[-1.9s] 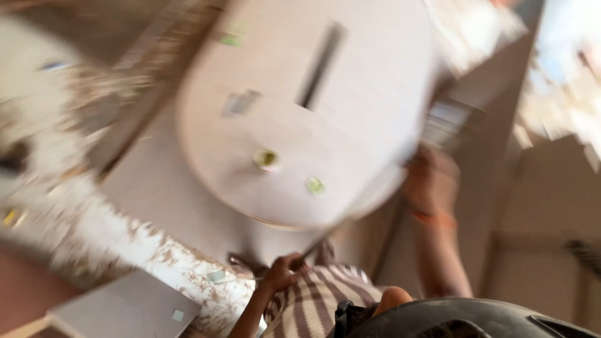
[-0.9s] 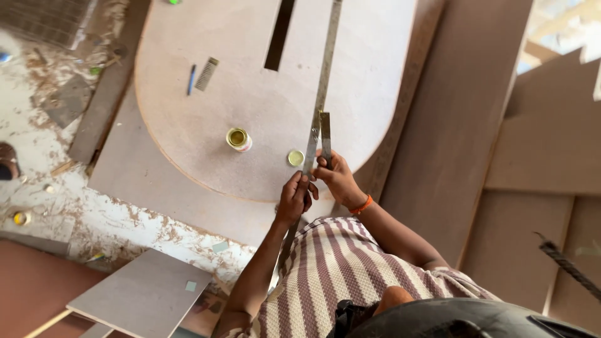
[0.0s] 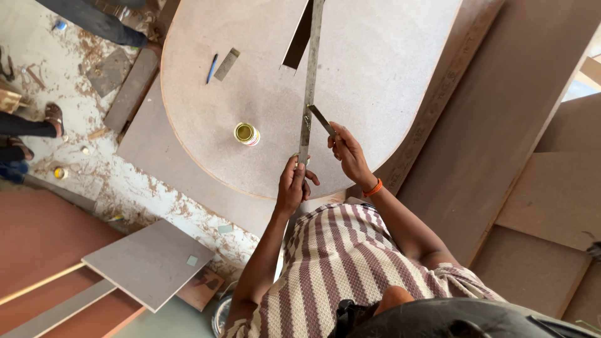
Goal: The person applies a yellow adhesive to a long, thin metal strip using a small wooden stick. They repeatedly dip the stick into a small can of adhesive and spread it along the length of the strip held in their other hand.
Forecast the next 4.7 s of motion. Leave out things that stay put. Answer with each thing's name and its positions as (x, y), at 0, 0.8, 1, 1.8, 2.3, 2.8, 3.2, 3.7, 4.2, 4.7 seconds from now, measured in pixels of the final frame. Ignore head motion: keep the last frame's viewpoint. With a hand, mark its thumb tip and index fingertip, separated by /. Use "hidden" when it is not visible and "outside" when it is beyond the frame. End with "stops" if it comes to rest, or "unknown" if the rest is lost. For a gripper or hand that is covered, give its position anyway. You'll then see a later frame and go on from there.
long thin metal strip: (307, 117) (296, 117) (293, 117) (305, 120) (300, 125) (301, 123) (294, 124) (298, 118) (268, 138) (187, 176)
small flat wooden stick: (322, 121) (306, 139) (306, 157) (308, 133) (302, 161) (298, 143) (297, 147) (302, 131) (294, 158) (238, 120)
left hand: (301, 162)/(310, 154) (297, 163)/(305, 153) (294, 164)/(301, 155) (301, 173)/(310, 164) (298, 171)/(305, 165) (299, 176)/(300, 169) (299, 180)/(302, 165) (297, 177)/(297, 163) (271, 192)/(272, 180) (209, 221)/(212, 212)
right hand: (338, 138)/(330, 124) (322, 164)/(314, 144) (329, 173)/(316, 156) (329, 149)/(317, 135) (328, 175)/(313, 162) (315, 165)/(305, 149) (316, 169)/(305, 151) (319, 157)/(307, 144) (302, 176)/(290, 166) (236, 137)/(246, 123)

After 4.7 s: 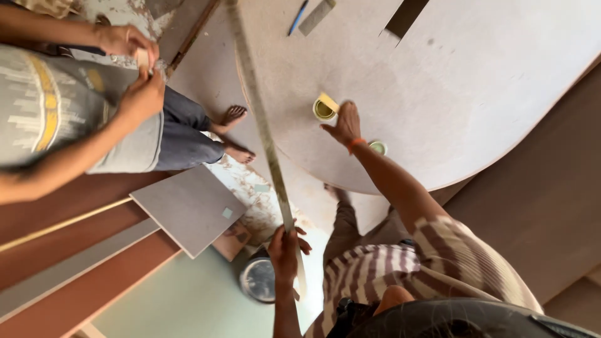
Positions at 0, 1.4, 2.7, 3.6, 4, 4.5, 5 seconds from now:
long thin metal strip: (275, 171) outside outside outside outside outside outside
small flat wooden stick: (332, 103) outside outside outside outside outside outside
small can of yellow adhesive: (325, 110) outside outside outside outside outside outside
left hand: (294, 231)/(296, 219) outside outside outside unknown
right hand: (324, 123)/(340, 109) outside outside outside outside outside outside

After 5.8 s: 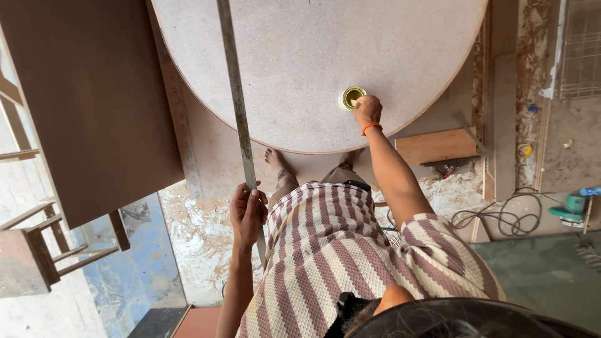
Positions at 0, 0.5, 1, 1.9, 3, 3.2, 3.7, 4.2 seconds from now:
long thin metal strip: (243, 136) (224, 111) (236, 113) (258, 117) (256, 123) stops
small flat wooden stick: (357, 102) (360, 118) (359, 115) (357, 103) (353, 112) (350, 111) (347, 108) (356, 103)
left hand: (254, 191)/(259, 184) (251, 184)/(252, 170) unknown
right hand: (359, 102)/(360, 104) (371, 132)/(374, 131) (366, 116)/(365, 119) (362, 108)/(361, 112) (360, 116)/(358, 119) stops

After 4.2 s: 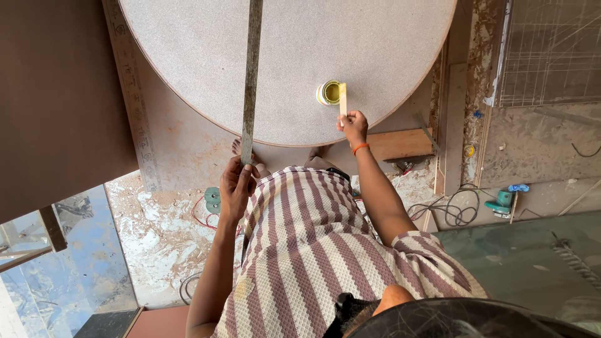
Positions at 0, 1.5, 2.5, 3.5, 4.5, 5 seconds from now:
long thin metal strip: (249, 115) (260, 84) (264, 78) (267, 89) (251, 80) (255, 80)
small flat wooden stick: (343, 100) (270, 125) (278, 76) (276, 68) (264, 116) (271, 114)
left hand: (248, 165)/(253, 157) (247, 156)/(250, 144) (258, 145)/(259, 126) (268, 155)/(268, 122) (256, 139)/(255, 118) (258, 159)/(247, 120)
right hand: (341, 114)/(343, 115) (282, 148)/(282, 137) (279, 105)/(286, 98) (277, 100)/(280, 75) (272, 142)/(268, 119) (278, 142)/(275, 120)

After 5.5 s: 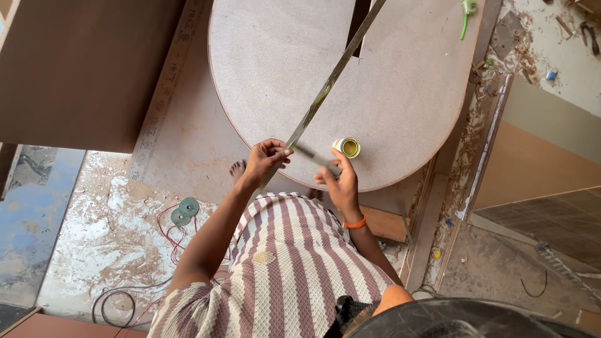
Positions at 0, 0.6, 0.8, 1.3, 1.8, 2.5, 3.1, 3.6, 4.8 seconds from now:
long thin metal strip: (315, 107) (316, 111) (324, 101) (318, 103) (344, 109) (347, 128) (350, 112) (333, 118) (324, 115)
small flat wooden stick: (313, 157) (325, 122) (322, 112) (312, 124) (372, 125) (370, 111) (345, 127) (318, 142) (317, 144)
left hand: (288, 152)/(287, 145) (288, 149)/(291, 148) (292, 147)/(296, 141) (293, 143)/(297, 135) (301, 153)/(306, 146) (306, 162)/(312, 152) (305, 156)/(311, 147) (305, 156)/(311, 146) (304, 151)/(310, 142)
right hand: (320, 167)/(327, 154) (325, 139)/(321, 133) (325, 134)/(325, 115) (316, 152)/(319, 129) (376, 142)/(371, 133) (376, 130)/(375, 119) (345, 145)/(342, 133) (328, 163)/(329, 147) (323, 161)/(324, 146)

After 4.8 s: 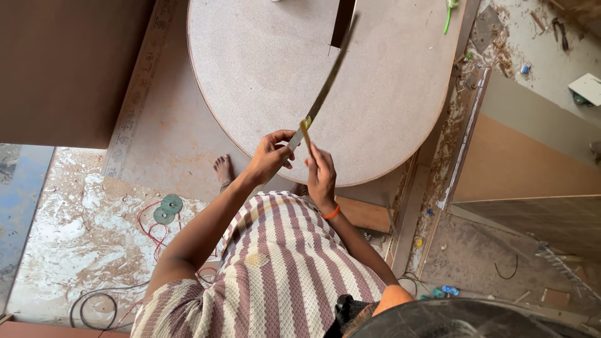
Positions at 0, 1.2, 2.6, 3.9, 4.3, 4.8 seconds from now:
long thin metal strip: (315, 110) (320, 111) (312, 111) (321, 121) (327, 119) (331, 120)
small flat wooden stick: (307, 139) (308, 129) (317, 149) (355, 113) (360, 117) (363, 117)
left hand: (294, 147)/(300, 137) (289, 155)/(285, 129) (279, 149)/(277, 129) (284, 162)/(285, 144) (282, 166)/(283, 152) (280, 168)/(281, 157)
right hand: (314, 156)/(315, 141) (311, 149)/(311, 134) (320, 166)/(320, 153) (362, 129)/(357, 121) (367, 134)/(361, 124) (372, 138)/(366, 126)

